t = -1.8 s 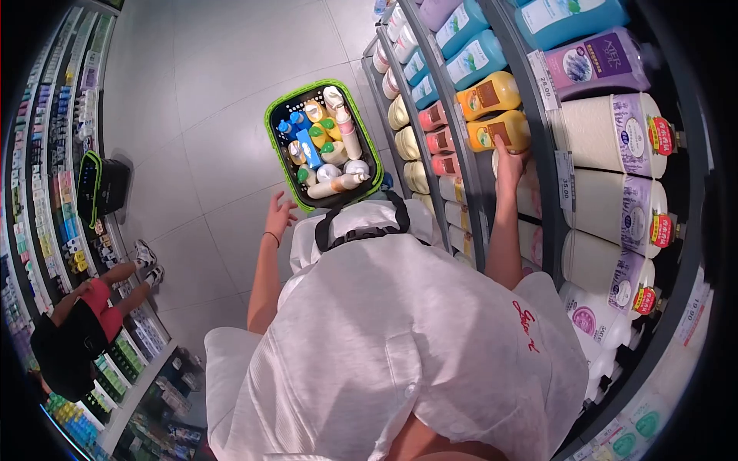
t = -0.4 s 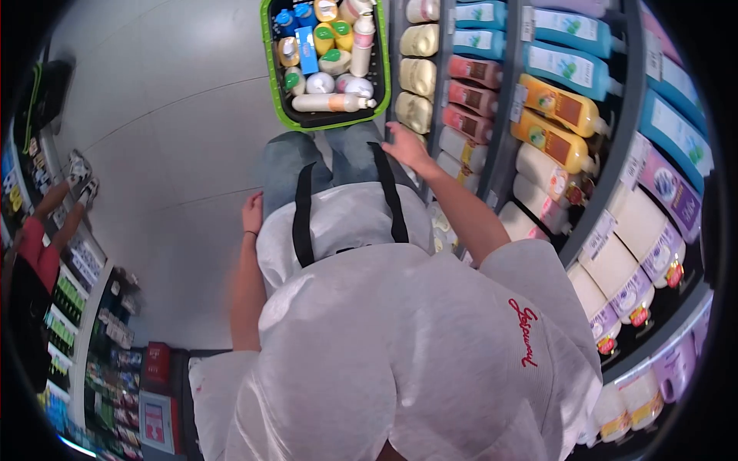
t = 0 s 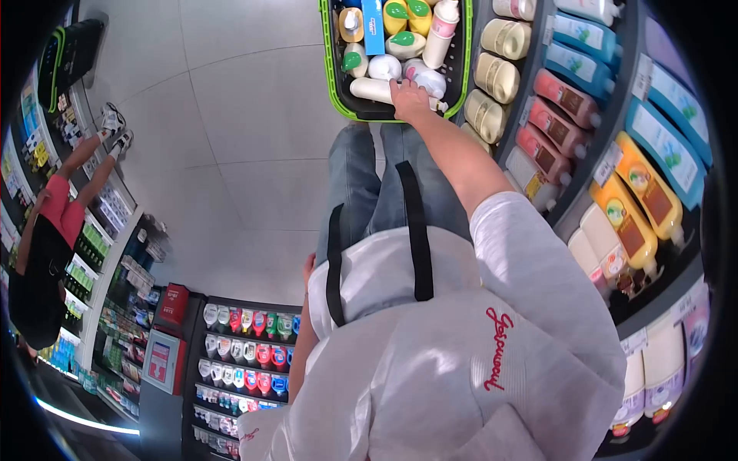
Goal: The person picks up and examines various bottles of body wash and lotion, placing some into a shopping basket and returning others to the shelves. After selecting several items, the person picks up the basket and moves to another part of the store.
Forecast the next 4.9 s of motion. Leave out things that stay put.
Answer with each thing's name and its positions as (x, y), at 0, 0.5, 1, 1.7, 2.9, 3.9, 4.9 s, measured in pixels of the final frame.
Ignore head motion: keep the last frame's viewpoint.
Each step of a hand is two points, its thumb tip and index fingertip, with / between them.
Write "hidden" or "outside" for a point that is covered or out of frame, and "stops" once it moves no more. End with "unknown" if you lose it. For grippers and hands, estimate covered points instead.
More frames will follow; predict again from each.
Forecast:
cream pump bottle with orange label: (393, 93) (393, 94) (394, 93) (394, 126) (396, 330) (410, 342) (467, 323)
left hand: (315, 256)/(320, 252) (331, 262)/(336, 258) (341, 260)/(346, 255) (330, 236)/(321, 224) (398, 380)/(365, 365) (407, 379)/(385, 357) (447, 377)/(426, 340)
right hand: (398, 114)/(394, 82) (399, 107)/(388, 82) (399, 105)/(393, 78) (406, 139)/(395, 125) (423, 356)/(413, 340) (422, 385)/(408, 362) (444, 401)/(465, 373)

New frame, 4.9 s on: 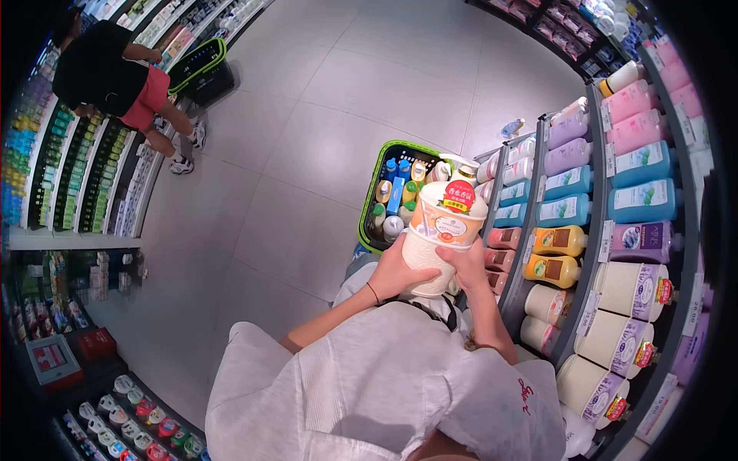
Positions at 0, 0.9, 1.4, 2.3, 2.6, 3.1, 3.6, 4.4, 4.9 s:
cream pump bottle with orange label: (441, 234) (475, 236) (487, 243) (518, 297) (526, 327) (533, 318) (541, 310) (540, 301) (540, 302)
left hand: (436, 270)/(422, 234) (467, 289)/(460, 245) (476, 285)/(466, 244) (514, 300)/(533, 280) (526, 322)/(547, 308) (530, 311)/(548, 303) (536, 310)/(555, 291) (351, 260)/(346, 252) (336, 269)/(334, 263)
right hand: (438, 249)/(443, 220) (498, 260)/(494, 217) (515, 252)/(512, 211) (515, 311)/(540, 304) (523, 333)/(544, 333) (525, 320)/(543, 324) (533, 312)/(547, 314) (541, 308)/(554, 310) (534, 309)/(549, 313)

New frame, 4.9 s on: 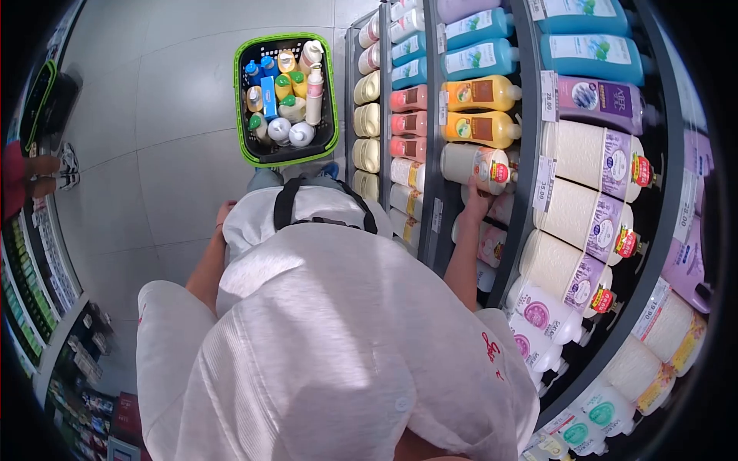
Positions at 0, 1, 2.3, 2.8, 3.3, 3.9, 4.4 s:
left hand: (238, 209)/(234, 203) (236, 197)/(236, 195) (351, 90)/(348, 92) (319, 88)/(305, 81) (320, 87)/(311, 80) (316, 101)/(306, 90) (312, 107)/(298, 101)
right hand: (472, 178)/(491, 178) (386, 157)/(388, 154) (348, 104)/(341, 96) (324, 110)/(333, 100) (325, 111)/(333, 102) (320, 93)/(317, 73) (313, 102)/(306, 83)

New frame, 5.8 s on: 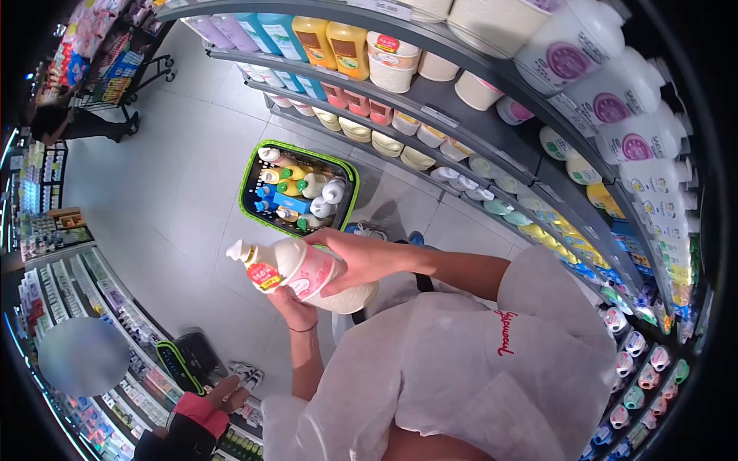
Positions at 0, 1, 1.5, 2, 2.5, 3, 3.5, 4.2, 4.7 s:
cream pump bottle with pink label: (314, 275) (404, 182) (323, 118) (370, 146) (351, 151) (391, 120) (456, 108) (445, 84) (435, 79)
left hand: (272, 291)/(279, 258) (399, 174)/(387, 154) (308, 79)/(348, 93) (360, 96)/(395, 113) (339, 109)/(373, 117) (339, 109)/(358, 93) (419, 92)/(422, 85) (439, 90)/(427, 73) (441, 90)/(418, 66)
right hand: (327, 292)/(305, 241) (423, 176)/(417, 154) (348, 173)/(326, 128) (408, 156)/(383, 130) (394, 184)/(365, 156) (380, 143)/(387, 85) (451, 117)/(453, 84) (441, 104)/(439, 78) (440, 92)/(438, 73)

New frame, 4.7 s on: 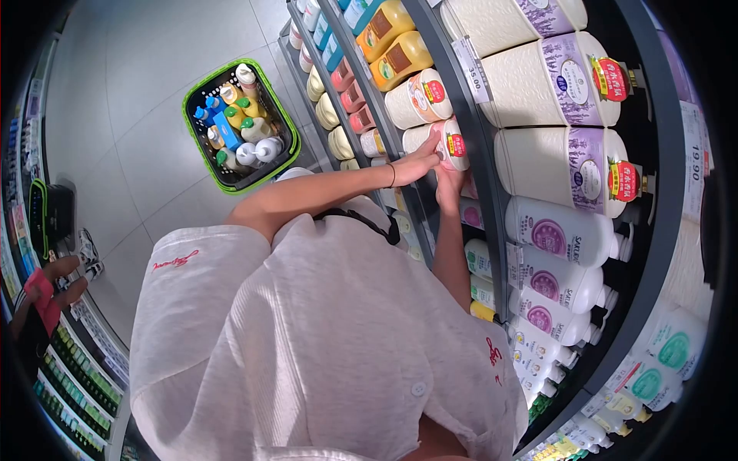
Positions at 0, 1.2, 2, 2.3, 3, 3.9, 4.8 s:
cream pump bottle with pink label: (247, 80) (247, 80) (247, 80) (247, 80) (239, 83) (237, 84) (218, 163)
left hand: (437, 161)/(437, 127) (236, 255)/(233, 253) (226, 221)/(224, 218) (254, 220)/(242, 213) (250, 225)/(239, 219) (243, 221)/(235, 217) (198, 213)/(199, 205)
right hand: (432, 159)/(444, 144) (349, 216)/(349, 208) (308, 169)/(311, 166) (257, 110)/(263, 107) (234, 88)/(251, 74) (229, 89)/(240, 73) (218, 165)/(254, 100)

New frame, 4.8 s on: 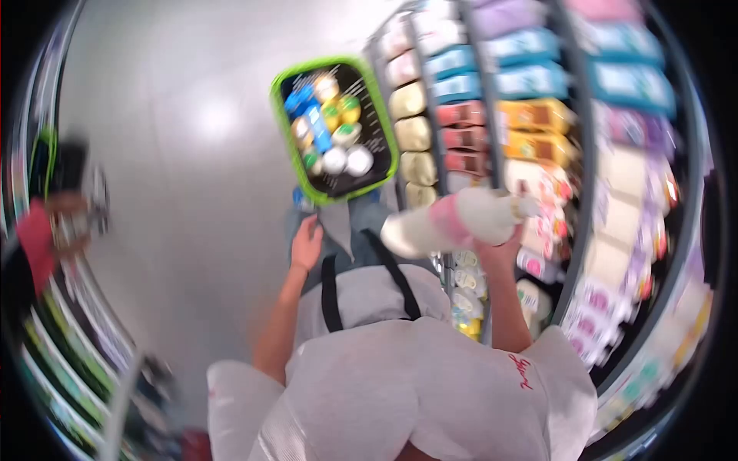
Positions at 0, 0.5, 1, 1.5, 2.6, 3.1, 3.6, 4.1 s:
cream pump bottle with pink label: (452, 222) (477, 330) (480, 360) (460, 362) stops
left hand: (319, 228)/(315, 217) (481, 337)/(481, 340) (477, 376)/(479, 346) (478, 383)/(483, 374) outside outside outside outside
right hand: (464, 231)/(514, 188) (537, 353)/(531, 286) (491, 397)/(500, 360) (469, 380)/(464, 357) (462, 383)/(463, 366) (467, 382)/(467, 363) stops

